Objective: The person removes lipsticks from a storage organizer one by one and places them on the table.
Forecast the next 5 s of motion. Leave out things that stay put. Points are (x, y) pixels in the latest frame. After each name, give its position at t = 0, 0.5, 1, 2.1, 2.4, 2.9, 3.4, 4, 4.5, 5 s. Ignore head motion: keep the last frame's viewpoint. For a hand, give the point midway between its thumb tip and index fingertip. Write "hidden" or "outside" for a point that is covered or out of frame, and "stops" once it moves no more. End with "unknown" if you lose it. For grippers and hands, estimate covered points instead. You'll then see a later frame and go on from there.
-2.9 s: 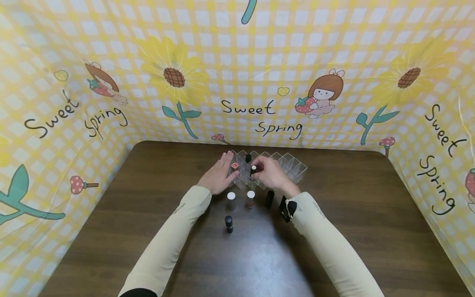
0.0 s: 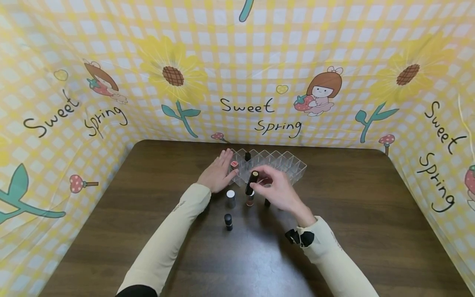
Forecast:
black lipstick with gold top: (252, 183) (249, 196) (250, 205) (249, 218) stops
right hand: (243, 179) (240, 192) (240, 201) (240, 214) (240, 215) (240, 216) (240, 217) (242, 214) (243, 205) (244, 182)

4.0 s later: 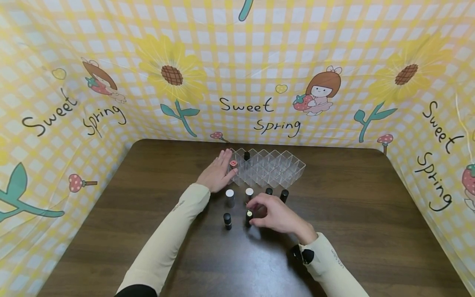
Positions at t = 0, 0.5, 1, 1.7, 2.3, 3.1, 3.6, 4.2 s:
right hand: (241, 214) (242, 205) (243, 181) (242, 147) (240, 152) (239, 156) stops

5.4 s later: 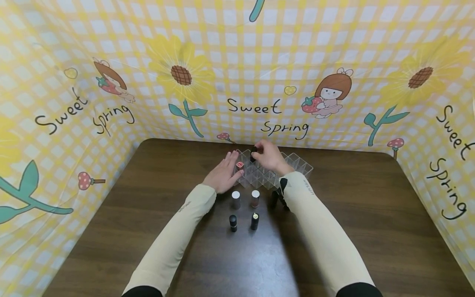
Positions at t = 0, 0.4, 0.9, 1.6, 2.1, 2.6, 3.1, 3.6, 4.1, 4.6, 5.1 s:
all-black lipstick: (253, 156) (253, 156) (252, 155) (252, 155) (253, 155) (253, 154) (254, 151) (257, 150) (261, 150) (268, 154) (274, 164)
right hand: (245, 150) (245, 150) (244, 153) (244, 155) (243, 154) (243, 151) (244, 147) (248, 145) (252, 145) (260, 149) (265, 159)

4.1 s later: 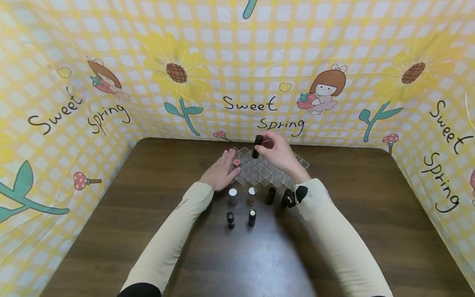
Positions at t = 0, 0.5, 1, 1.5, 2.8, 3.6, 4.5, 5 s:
all-black lipstick: (257, 147) (264, 151) (270, 161) (274, 169) (277, 192) (275, 206) (274, 213) (273, 215)
right hand: (248, 142) (256, 146) (261, 156) (266, 164) (269, 190) (267, 203) (265, 210) (265, 212)

